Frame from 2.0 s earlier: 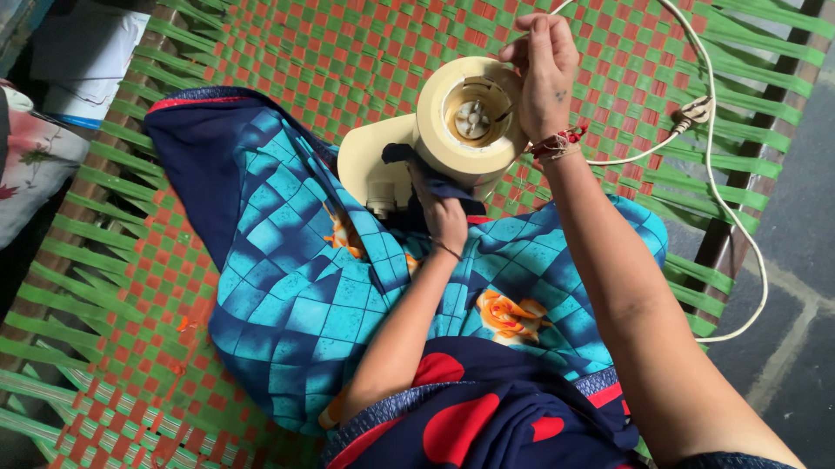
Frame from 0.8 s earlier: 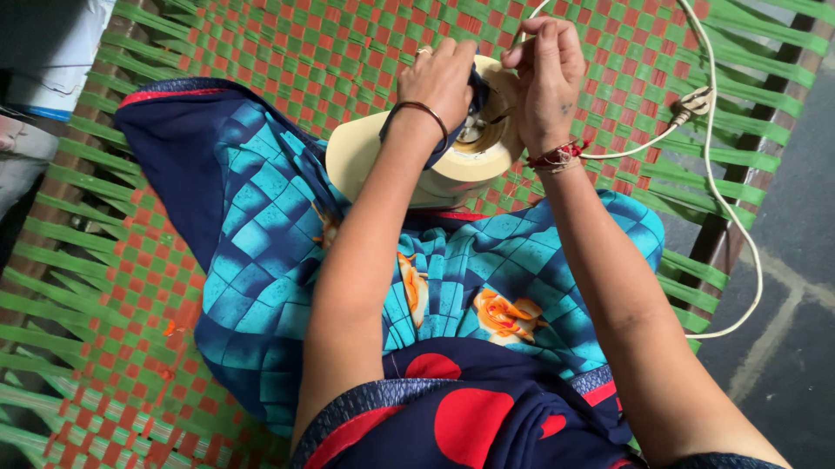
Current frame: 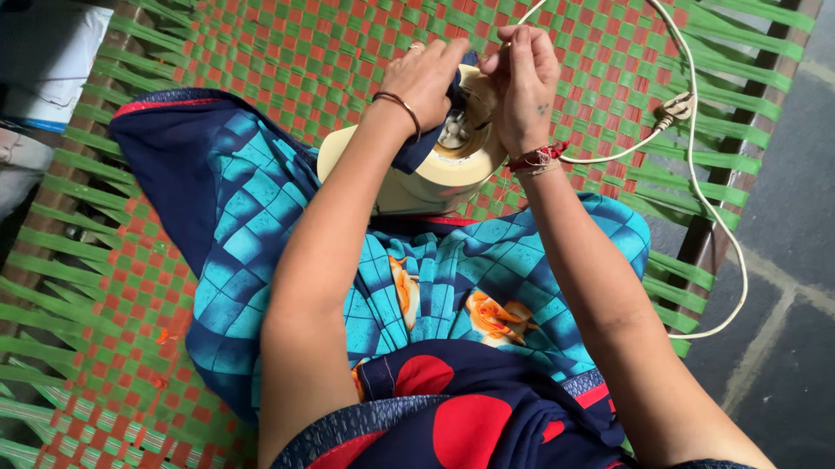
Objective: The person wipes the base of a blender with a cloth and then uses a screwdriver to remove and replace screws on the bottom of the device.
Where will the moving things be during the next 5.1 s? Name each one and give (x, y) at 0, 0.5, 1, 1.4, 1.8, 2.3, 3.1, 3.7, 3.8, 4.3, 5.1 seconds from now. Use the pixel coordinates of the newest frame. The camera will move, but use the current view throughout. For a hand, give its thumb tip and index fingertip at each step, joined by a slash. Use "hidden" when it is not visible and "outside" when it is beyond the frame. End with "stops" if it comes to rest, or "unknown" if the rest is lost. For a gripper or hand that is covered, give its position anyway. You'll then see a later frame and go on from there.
dark blue cloth: (428, 130) (435, 109) (414, 91) (403, 91) (440, 85) (438, 101) (417, 90) (422, 102) (408, 99) (404, 77) (336, 117)
left hand: (440, 94)/(464, 40) (434, 85)/(440, 56) (413, 98)/(412, 82) (485, 141)/(450, 119) (472, 146)/(422, 109) (451, 182)/(413, 163) (508, 162)/(468, 108) (437, 158)/(421, 155) (416, 143)/(401, 140) (391, 87)/(412, 88) (349, 151)/(350, 141)
right hand: (524, 32)/(504, 32) (509, 34)/(493, 37) (511, 32)/(492, 35) (509, 36)/(490, 39) (496, 45)/(479, 52) (525, 37)/(495, 37) (557, 31)/(523, 33) (538, 47)/(506, 43) (547, 50)/(514, 46) (546, 60)/(524, 68) (536, 60)/(513, 63)

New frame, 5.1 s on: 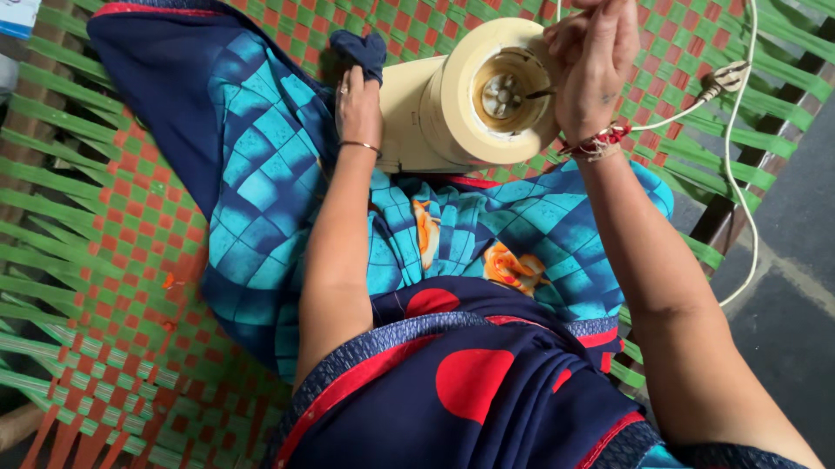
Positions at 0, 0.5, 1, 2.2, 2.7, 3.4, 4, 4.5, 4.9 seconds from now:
cream blender base: (457, 104) (459, 108) (460, 102) (460, 111) (463, 124) (449, 116) (450, 116) (446, 112) (444, 125)
dark blue cloth: (360, 52) (407, 127) (384, 97) (456, 169) (491, 189) (520, 53) (508, 170) (536, 135) (514, 48)
left hand: (370, 93)/(373, 81) (427, 185)/(426, 185) (408, 128)/(384, 97) (457, 167)/(450, 164) (483, 173)/(479, 172) (482, 52)/(477, 14) (475, 56)/(473, 21) (472, 54)/(459, 14) (474, 97)/(466, 54)
right hand: (616, 2)/(586, 4) (587, 8)/(563, 20) (585, 8)/(565, 20) (555, 9)/(543, 28) (535, 133)/(521, 108) (529, 65)/(535, 22) (504, 168)/(506, 164) (529, 163)/(541, 136) (549, 54)/(521, 50)

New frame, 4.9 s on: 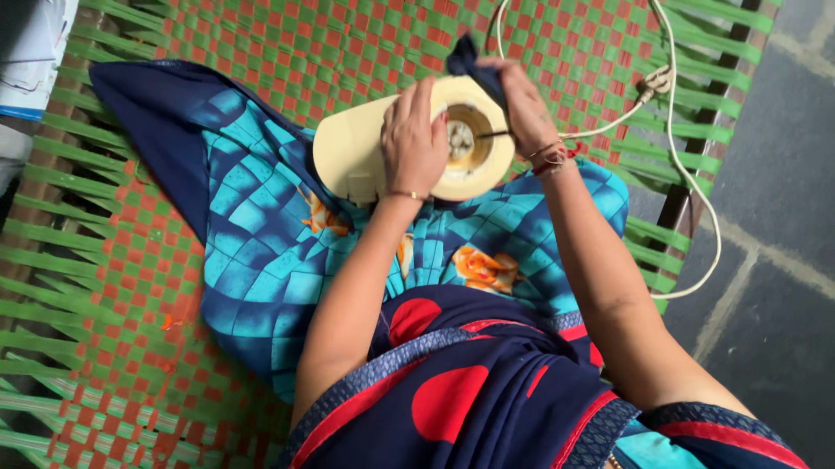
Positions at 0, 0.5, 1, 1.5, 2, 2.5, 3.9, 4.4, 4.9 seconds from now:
cream blender base: (415, 143) (419, 135) (422, 144) (420, 146) (419, 160) (421, 165) (405, 76) (404, 2) outside
dark blue cloth: (475, 65) (491, 86) (453, 93) (456, 131) (416, 104) (332, 139) (462, 12) outside outside
left hand: (440, 114)/(428, 76) (447, 143)/(431, 103) (455, 189)/(450, 153) (459, 209)/(459, 175) (475, 226)/(480, 193) (465, 239)/(475, 209) (322, 114)/(307, 103) (356, 111)/(298, 47) (331, 90)/(274, 27)
right hand: (507, 68)/(482, 66) (514, 110)/(506, 106) (469, 105)/(471, 106) (486, 156)/(473, 146) (428, 109)/(423, 97) (340, 148)/(330, 139) (447, 85)/(461, 12) outside (462, 40)/outside

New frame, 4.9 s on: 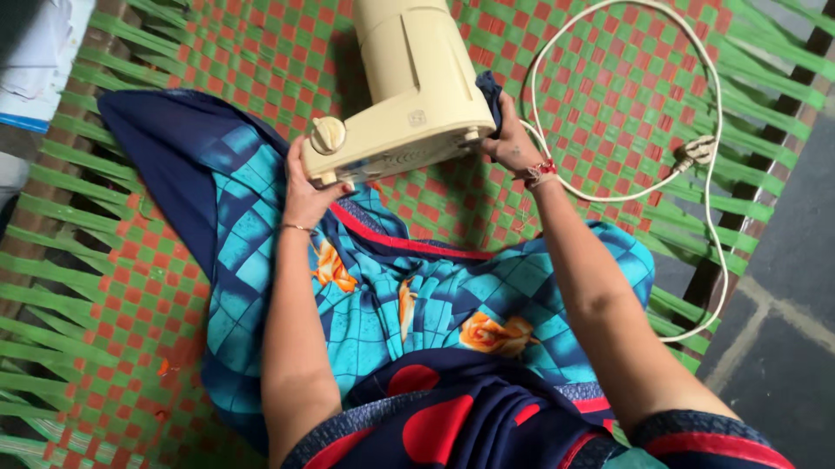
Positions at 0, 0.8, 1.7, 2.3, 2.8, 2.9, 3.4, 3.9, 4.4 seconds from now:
cream blender base: (407, 102) (438, 264) (465, 255) (413, 259) (457, 320) (463, 318) (468, 313) (440, 236) (453, 234)
dark blue cloth: (489, 99) (548, 240) (468, 245) (655, 208) (669, 173) (651, 169) (517, 168) stops
left hand: (353, 189)/(301, 137) (365, 264)/(347, 240) (391, 253)/(372, 228) (334, 270)/(319, 246) (365, 336)/(353, 295) (375, 338)/(360, 296) (382, 321)/(365, 288) (369, 281)/(363, 263) (387, 264)/(377, 248)
right hand: (480, 142)/(492, 86) (534, 241)/(554, 205) (473, 278)/(464, 260) (673, 184)/(664, 164) (678, 170)/(690, 146) (660, 166)/(670, 144) (548, 201)/(557, 199) (580, 297)/(570, 289) (552, 301)/(538, 287)

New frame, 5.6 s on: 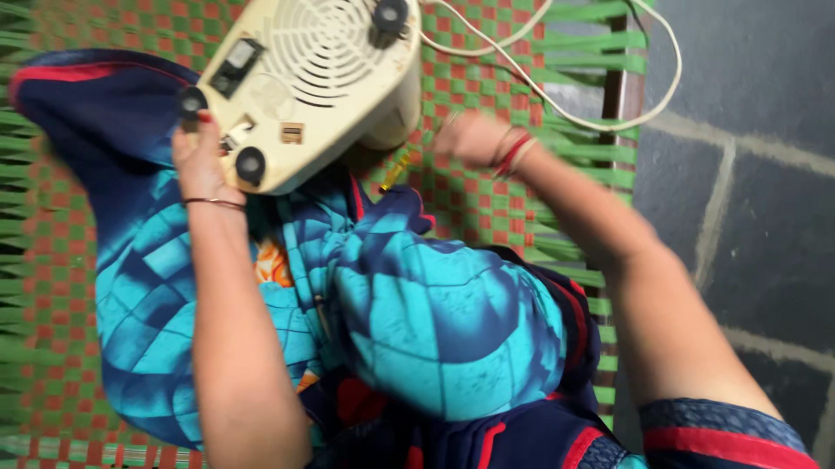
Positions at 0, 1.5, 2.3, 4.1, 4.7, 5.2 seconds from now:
cream blender base: (307, 81) (275, 103) (275, 104) hidden (274, 113) (274, 114)
yellow screwdriver: (398, 169) (440, 66) (416, 76) (383, 81) (379, 83) (371, 82)
left hand: (206, 110)/(201, 103) (161, 137)/(143, 120) (159, 141)/(140, 121) unknown
right hand: (447, 153)/(433, 150) (469, 60)/(482, 22) (432, 82)/(425, 48) (405, 92)/(400, 49) (394, 89)/(386, 47) (380, 78)/(359, 46)

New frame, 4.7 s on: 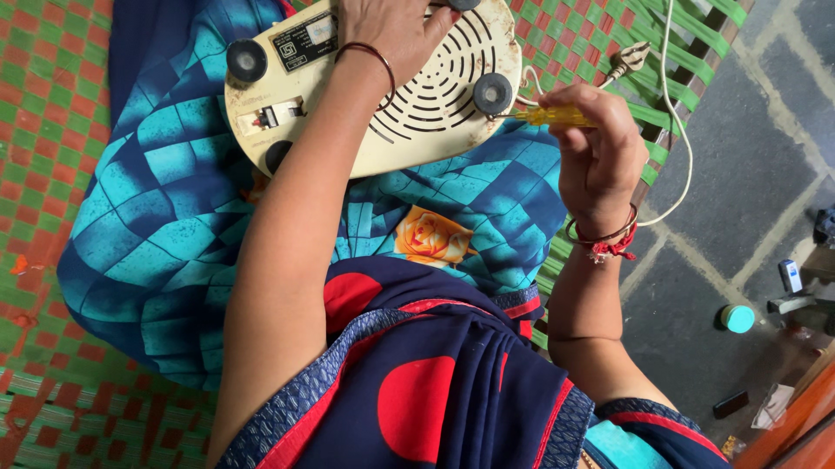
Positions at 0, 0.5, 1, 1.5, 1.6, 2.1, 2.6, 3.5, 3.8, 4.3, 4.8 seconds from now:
yellow screwdriver: (553, 117) (544, 112) (531, 114) (545, 115) (540, 108) (561, 95) (572, 122) (567, 117) (518, 131) (506, 136) (504, 135)
right hand: (560, 128)/(583, 94) (545, 112)/(562, 81) (533, 120)/(549, 93) (559, 114)/(592, 78) (540, 128)/(562, 99) (560, 104)/(579, 77) (594, 128)/(633, 106) (550, 123)/(587, 102) (509, 131)/(517, 115) (510, 146)/(532, 141) (498, 159)/(508, 162)

